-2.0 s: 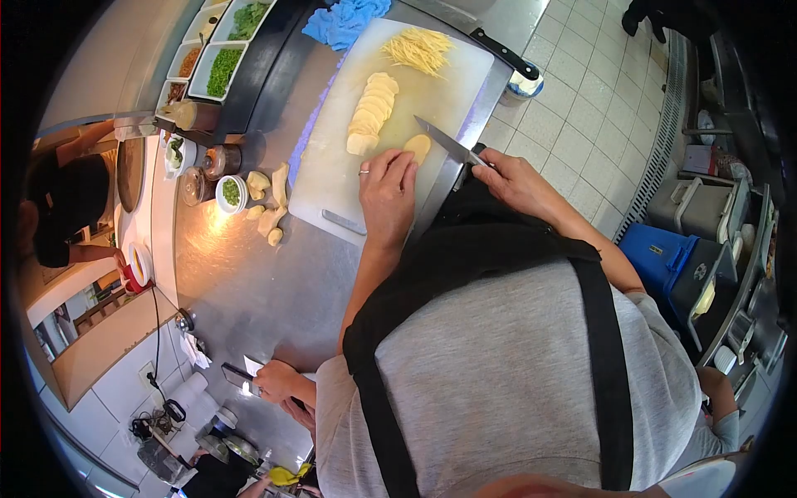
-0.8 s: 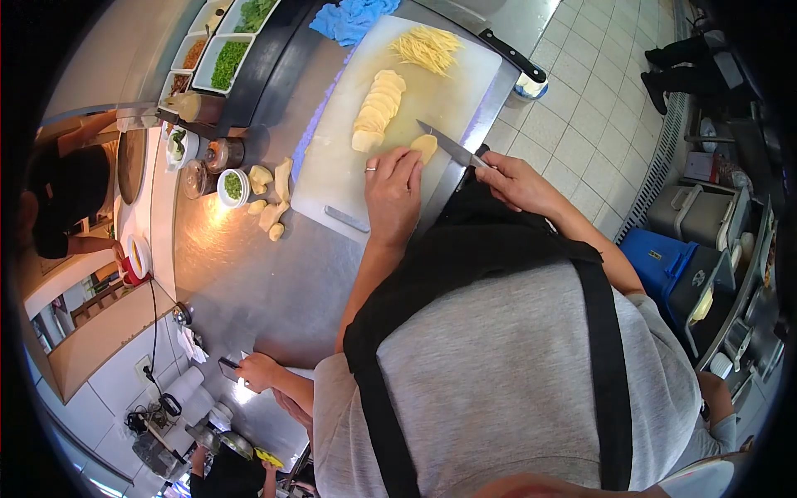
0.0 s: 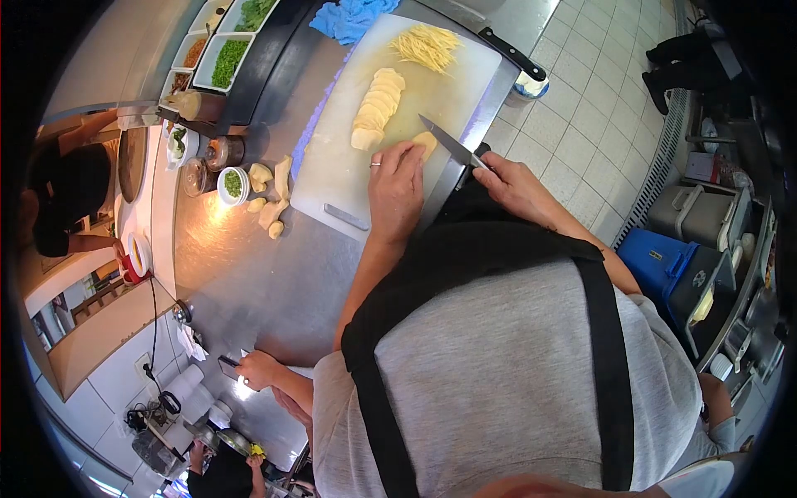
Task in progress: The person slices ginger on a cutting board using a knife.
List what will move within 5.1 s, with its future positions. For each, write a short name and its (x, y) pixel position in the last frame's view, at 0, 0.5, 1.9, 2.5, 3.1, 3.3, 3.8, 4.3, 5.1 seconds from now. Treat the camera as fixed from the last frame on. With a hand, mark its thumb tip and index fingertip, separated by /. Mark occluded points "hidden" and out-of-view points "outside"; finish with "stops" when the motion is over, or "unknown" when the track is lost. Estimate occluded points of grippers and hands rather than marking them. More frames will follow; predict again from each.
kitchen knife with pointed steel blade: (464, 153) (464, 153) (464, 156) (461, 156) (456, 155) (458, 161) (459, 166) (472, 145) (481, 138)
peeled ginger piece: (423, 146) (423, 145) (423, 145) (424, 145) (424, 145) (424, 145) (419, 150) (425, 150) (435, 120)
left hand: (418, 164)/(421, 147) (416, 163)/(426, 142) (418, 164)/(428, 141) (417, 164)/(428, 143) (417, 165)/(425, 144) (417, 166)/(424, 146) (423, 165)/(413, 147) (423, 149)/(424, 132) (427, 114)/(430, 102)
right hand: (476, 171)/(481, 175) (476, 172)/(482, 177) (474, 172)/(482, 185) (471, 171)/(478, 185) (467, 170)/(476, 183) (470, 176)/(479, 189) (474, 184)/(480, 172) (489, 164)/(489, 144) (494, 157)/(498, 158)

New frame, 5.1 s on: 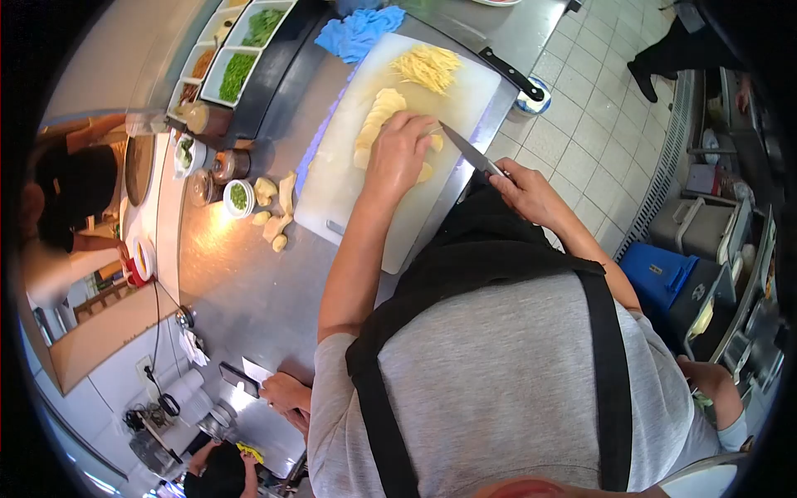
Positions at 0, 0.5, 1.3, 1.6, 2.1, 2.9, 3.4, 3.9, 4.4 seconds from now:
left hand: (427, 136)/(430, 124) (432, 165)/(437, 146) stops

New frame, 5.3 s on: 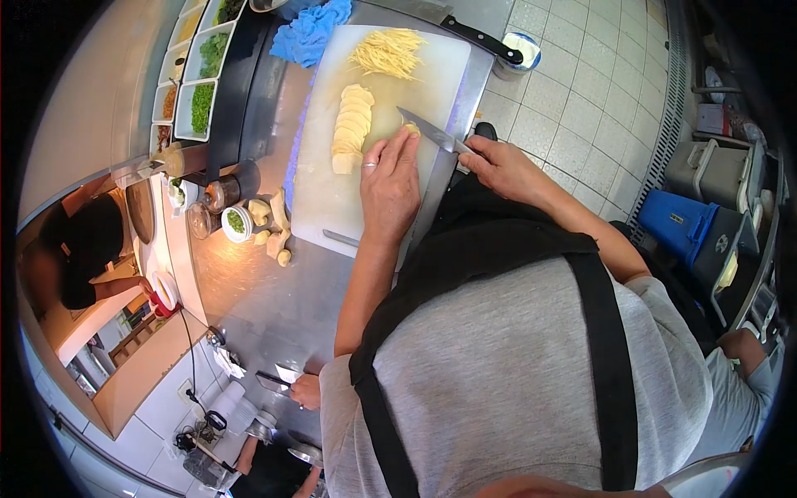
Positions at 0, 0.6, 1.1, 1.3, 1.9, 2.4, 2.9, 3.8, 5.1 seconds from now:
kitchen knife with pointed steel blade: (446, 139) (443, 140) (449, 147) (458, 151) (461, 125) (445, 133) (454, 154) (452, 158) (439, 163)
peeled ginger piece: (410, 132) (409, 133) (408, 135) (405, 144) (397, 170) stops
thin ginger slice: hidden hidden hidden (407, 134) (334, 175) (340, 168) (345, 162) stops
left hand: (412, 160)/(416, 135) (410, 165)/(413, 140) (409, 162)/(413, 140) (404, 153)/(401, 133) (326, 182)/(324, 173) (345, 167)/(336, 161) (402, 177)/(384, 163) (391, 184)/(388, 175) (399, 182)/(397, 170)
right hand: (462, 158)/(471, 161) (458, 157)/(465, 155) (470, 166)/(473, 158) (484, 170)/(486, 159) (485, 148)/(492, 138) (466, 148)/(475, 141) (477, 171)/(485, 166) (475, 175)/(485, 174) (455, 173)/(468, 187)

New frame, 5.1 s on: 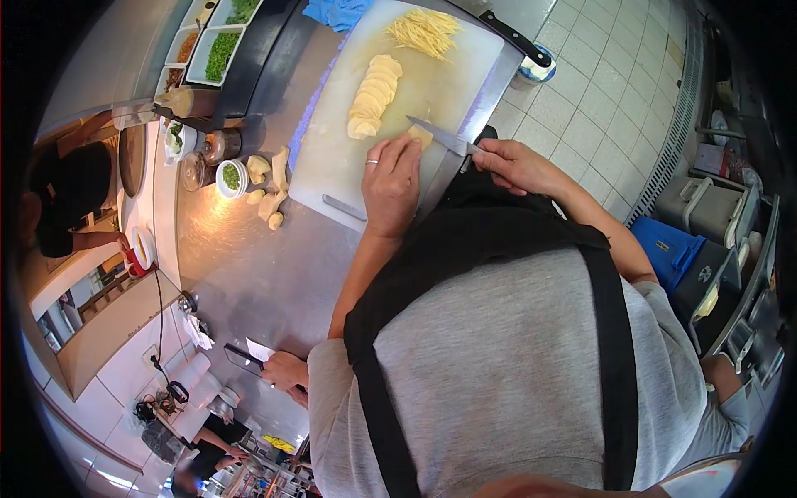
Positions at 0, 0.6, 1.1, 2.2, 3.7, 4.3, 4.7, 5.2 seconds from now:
kitchen knife with pointed steel blade: (457, 143) (453, 142) (452, 148) (473, 133) (454, 158) (450, 156) stops
peeled ginger piece: (418, 138) (418, 138) (419, 137) (435, 127) (403, 148) stops
small ginger slice: hidden hidden (425, 126) (406, 148) hidden hidden hidden hidden
left hand: (415, 155)/(415, 142) (415, 158)/(418, 141) (416, 157)/(418, 142) (401, 149)/(398, 137) (400, 163)/(397, 152) stops
right hand: (472, 155)/(482, 172) (469, 155)/(480, 170) (469, 161)/(477, 173) (496, 152)/(503, 143) (473, 172)/(482, 176) (466, 169)/(473, 172) (459, 168)/(469, 171) (462, 165)/(474, 180)

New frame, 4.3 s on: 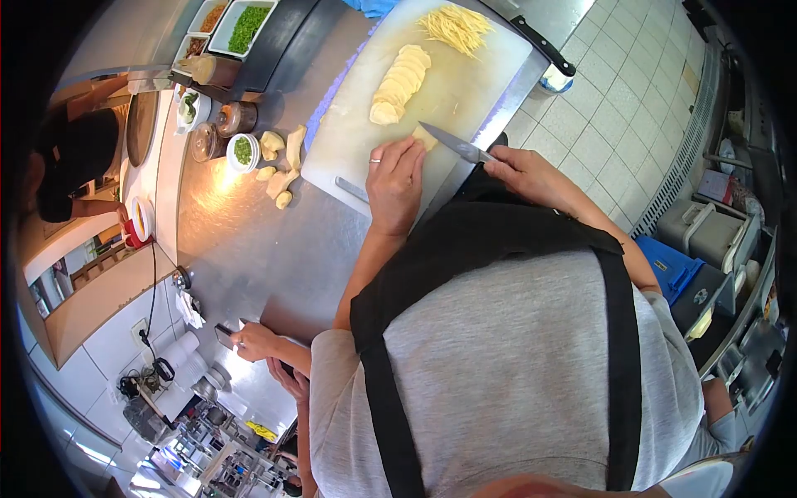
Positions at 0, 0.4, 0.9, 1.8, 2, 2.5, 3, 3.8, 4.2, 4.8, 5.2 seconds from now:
kitchen knife with pointed steel blade: (470, 151) (463, 149) (465, 147) (463, 152) (462, 152) (463, 154) (460, 156) (462, 162) (478, 164) (512, 117) (510, 117)
left hand: (421, 154)/(420, 145) (421, 154)/(420, 145) (420, 153)/(419, 144) (421, 155)/(422, 142) (419, 154)/(420, 142) (420, 154)/(421, 143) (421, 158)/(420, 144) (424, 167)/(419, 145) (413, 146)/(402, 135) (375, 120)/(372, 118) (408, 139)/(396, 126)
right hand: (485, 165)/(490, 170) (478, 163)/(487, 168) (481, 161)/(491, 178) (479, 166)/(489, 178) (479, 165)/(489, 177) (479, 166)/(488, 178) (477, 168)/(487, 177) (478, 174)/(486, 175) (496, 178)/(500, 168) (527, 139)/(536, 137) (525, 138)/(534, 137)

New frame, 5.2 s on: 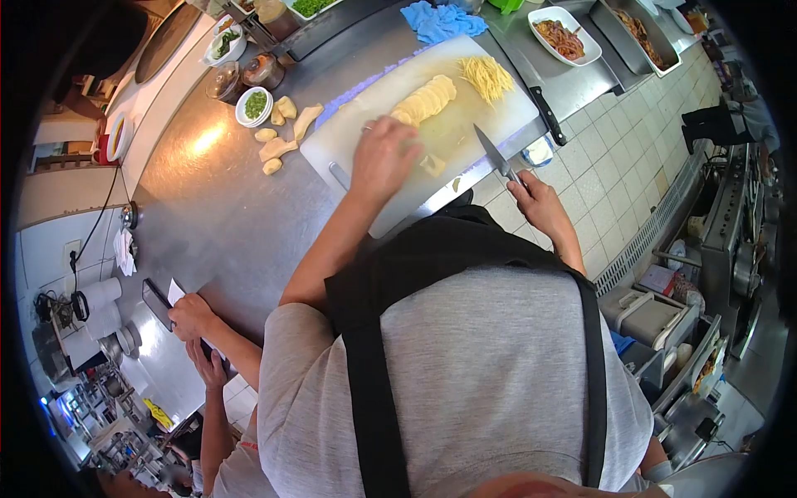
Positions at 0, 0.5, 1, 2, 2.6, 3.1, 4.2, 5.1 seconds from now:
kitchen knife with pointed steel blade: (502, 163) (501, 165) (500, 164) (483, 99) (488, 109) (489, 110) (478, 102) (486, 113)
peeled ginger piece: (432, 164) (423, 148) hidden hidden hidden hidden hidden hidden
left hand: (415, 150)/(409, 135) (422, 159)/(417, 153) (392, 124)/(384, 104) (442, 88)/(445, 77) stops
right hand: (510, 183)/(516, 186) (507, 186)/(514, 185) (511, 185)/(519, 183) (486, 115)/(498, 112) (492, 117)/(503, 117) (493, 118)/(503, 121) (484, 112)/(492, 113) (492, 125)/(501, 124)

